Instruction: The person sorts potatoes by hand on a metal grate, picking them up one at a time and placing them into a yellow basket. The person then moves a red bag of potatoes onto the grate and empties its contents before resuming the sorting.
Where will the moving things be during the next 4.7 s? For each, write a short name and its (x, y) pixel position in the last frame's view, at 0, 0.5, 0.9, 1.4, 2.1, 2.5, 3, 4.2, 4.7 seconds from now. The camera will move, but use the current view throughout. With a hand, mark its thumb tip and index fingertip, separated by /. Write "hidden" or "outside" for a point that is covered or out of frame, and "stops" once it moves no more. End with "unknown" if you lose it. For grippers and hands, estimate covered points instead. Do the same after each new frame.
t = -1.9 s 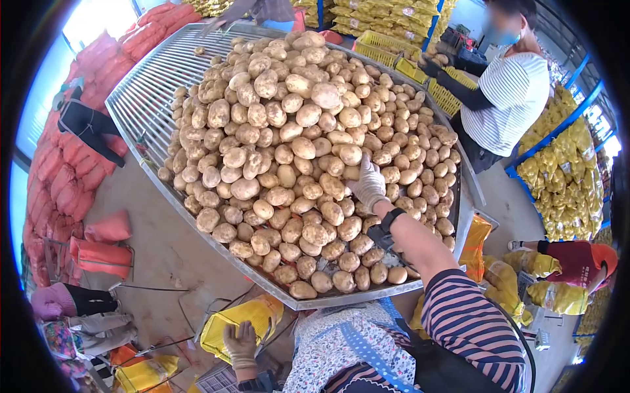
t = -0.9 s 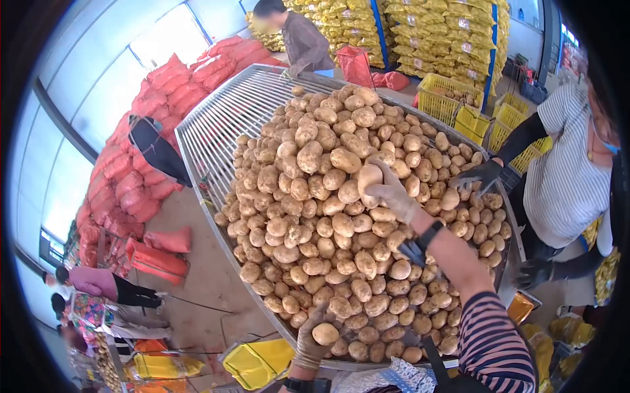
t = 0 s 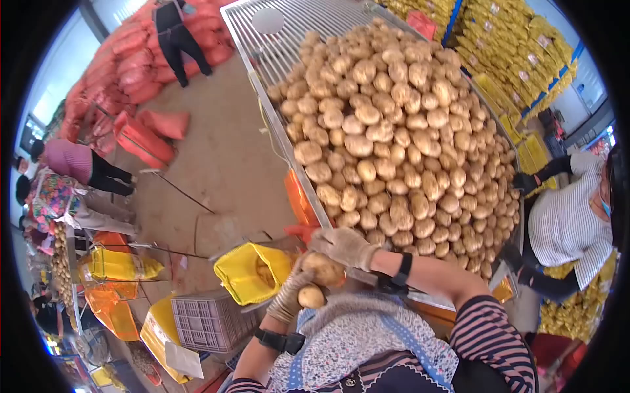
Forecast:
round pale potato: (311, 297) (262, 289) hidden hidden hidden hidden hidden hidden hidden
large pinkish potato: (321, 267) (262, 268) hidden hidden hidden hidden hidden hidden hidden
large round potato: hidden hidden hidden hidden (397, 210) (321, 269) (259, 295) hidden hidden
long yellow potato: (442, 92) (442, 92) (442, 92) (442, 92) (444, 96) (327, 233) (260, 278) hidden hidden
smooth oval potato: hidden hidden hidden hidden hidden hidden hidden (388, 213) (424, 208)
left hand: (309, 271)/(320, 255) (248, 272)/(264, 268) (273, 243)/(281, 242) (425, 149)/(415, 145) (392, 179)/(402, 180) (303, 233)/(334, 235) (241, 284)/(259, 279) (379, 190)/(386, 192) (422, 176)/(426, 172)
right hand: (316, 249)/(318, 251) (358, 209)/(357, 208) (419, 147)/(422, 132) (439, 128)/(436, 109) (441, 105)/(448, 94) (347, 196)/(343, 191) (338, 246)/(341, 237) (422, 157)/(421, 151) (472, 136)/(458, 128)

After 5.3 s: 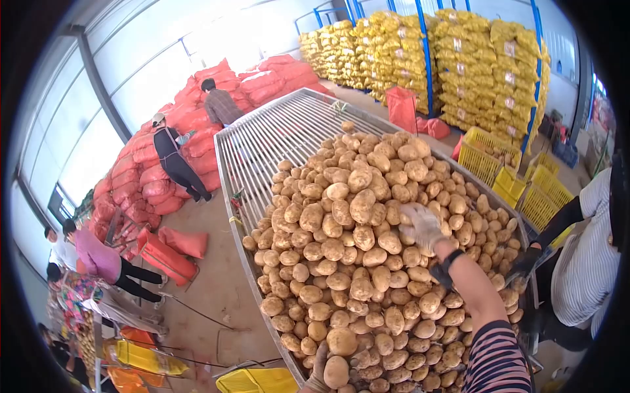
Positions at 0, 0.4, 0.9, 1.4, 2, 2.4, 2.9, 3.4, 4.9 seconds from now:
smooth oval potato: (336, 371) outside outside hidden hidden hidden hidden hidden hidden
round yellow potato: (342, 341) (273, 376) outside hidden hidden hidden hidden hidden hidden
tan potato: (405, 217) (294, 375) outside hidden hidden hidden hidden hidden hidden
left hand: (317, 344)/(352, 343) (251, 377)/(291, 368) outside/(235, 390) outside (344, 322)/(340, 308) (375, 326)/(370, 302) (376, 357)/(372, 335) (369, 363)/(369, 335) (370, 385)/(363, 365)
right hand: (401, 228)/(401, 206) (284, 366)/(286, 360) outside/(238, 392) outside (387, 300)/(380, 280) (391, 314)/(395, 296) (406, 264)/(410, 246) (500, 380)/(489, 374) (443, 352)/(444, 338)

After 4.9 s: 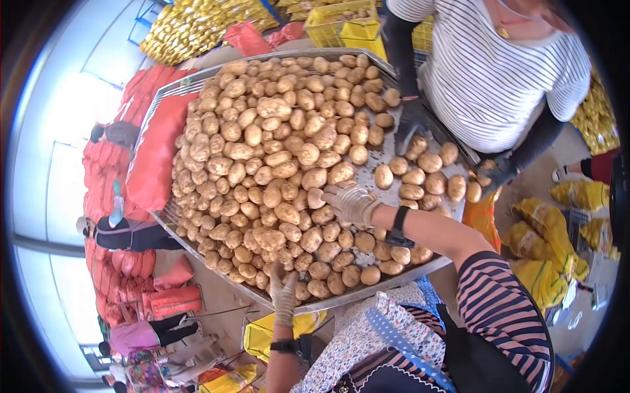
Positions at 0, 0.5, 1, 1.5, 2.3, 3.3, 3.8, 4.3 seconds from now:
smooth oval potato: hidden (276, 278) (305, 286) (267, 314) hidden hidden hidden hidden
tan potato: hidden hidden (264, 193) (258, 290) hidden hidden hidden hidden
oval tan potato: hidden hidden hidden hidden (244, 296) (271, 304) (250, 325) (243, 345)
oblong tan potato: hidden hidden hidden hidden hidden (260, 272) (228, 300) (225, 319)
left hand: (294, 274)/(278, 260) (277, 286)/(274, 277) (288, 272)/(302, 267) (242, 297)/(259, 284) (229, 303)/(237, 290) (266, 295)/(263, 280) (218, 305)/(235, 292) (221, 331)/(223, 316)
right hand: (334, 210)/(325, 198) (307, 193)/(303, 172) (267, 207)/(259, 195) (261, 281)/(247, 273) (239, 280)/(240, 268) (252, 268)/(256, 261) (224, 307)/(229, 287) (216, 306)/(217, 297)

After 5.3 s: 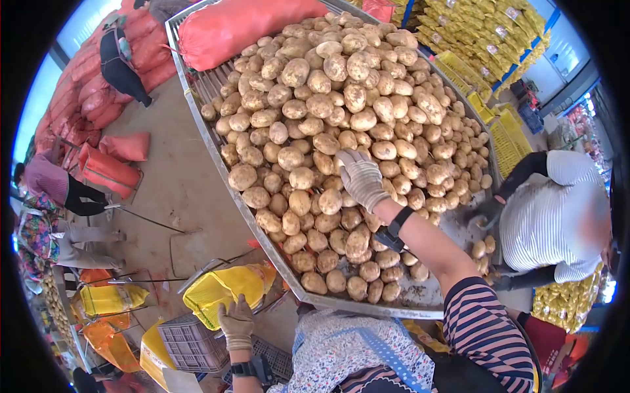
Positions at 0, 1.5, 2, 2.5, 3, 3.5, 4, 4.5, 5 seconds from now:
large mottled potato: hidden (301, 211) (264, 265) (217, 300) hidden hidden hidden hidden hidden
round mottled potato: hidden (394, 244) (302, 283) (231, 295) hidden hidden hidden hidden hidden
oblong tan potato: hidden hidden hidden hidden hidden hidden (362, 216) (310, 284) (251, 307)
round yellow potato: hidden hidden hidden hidden hidden (427, 237) (413, 226) (326, 311) (271, 329)
left hand: (219, 304)/(235, 297) (282, 183)/(320, 188) (255, 260)/(284, 250) (207, 302)/(225, 297) (306, 249)/(304, 241) (355, 218)/(346, 194) (362, 218)/(356, 208) (295, 292)/(314, 279) (238, 317)/(257, 299)
right hand: (342, 169)/(340, 154) (399, 228)/(391, 223) (292, 267)/(295, 268) (340, 242)/(344, 230) (376, 240)/(378, 223) (428, 223)/(422, 224) (419, 218)/(406, 216) (371, 220)/(368, 203) (278, 279)/(279, 271)

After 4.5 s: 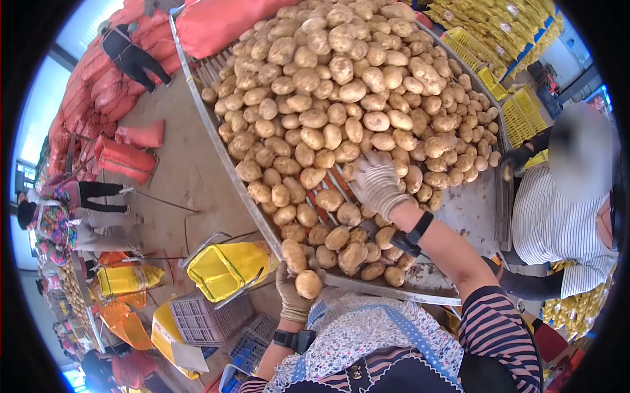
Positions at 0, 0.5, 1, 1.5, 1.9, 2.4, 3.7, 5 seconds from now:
oblong tan potato: (293, 255) (237, 276) (220, 281) hidden hidden hidden hidden hidden
round yellow potato: (308, 284) (255, 298) hidden hidden hidden hidden hidden hidden
oval pale potato: hidden hidden hidden hidden hidden (319, 162) (352, 251) hidden
left hand: (278, 262)/(298, 251) (225, 285)/(244, 268) (205, 286)/(223, 277) (272, 179)/(271, 171) (346, 165)/(340, 140) (305, 147)/(319, 154) (327, 216)/(363, 212) (292, 209)/(300, 205)
right hand: (358, 191)/(356, 175) (260, 248)/(263, 241) (295, 187)/(297, 181) (353, 183)/(354, 162) (360, 167)/(356, 153) (353, 176)/(345, 163) (406, 216)/(390, 217) (404, 152)/(409, 130)

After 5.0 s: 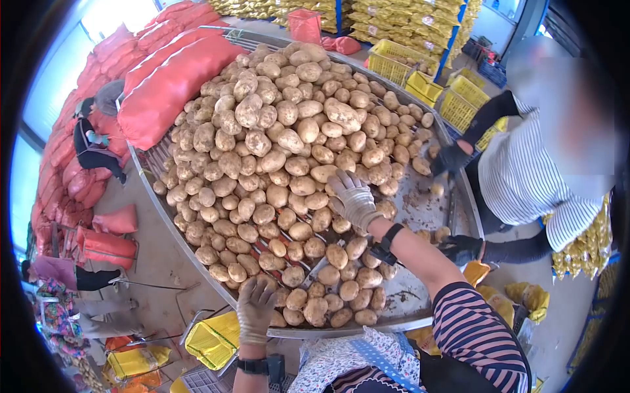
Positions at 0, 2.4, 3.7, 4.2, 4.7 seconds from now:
long mottled potato: hidden hidden (284, 184) (222, 276) (210, 372)
large lumpy potato: hidden hidden (342, 128) (249, 273) (238, 381)
left hand: (245, 284)/(252, 278) (196, 350)/(210, 340) (297, 197)/(278, 174) (214, 285)/(239, 255) (214, 372)/(225, 346)
right hand: (333, 204)/(332, 181) (280, 289)/(286, 279) (343, 124)/(336, 121) (247, 258)/(254, 233) (192, 368)/(197, 364)

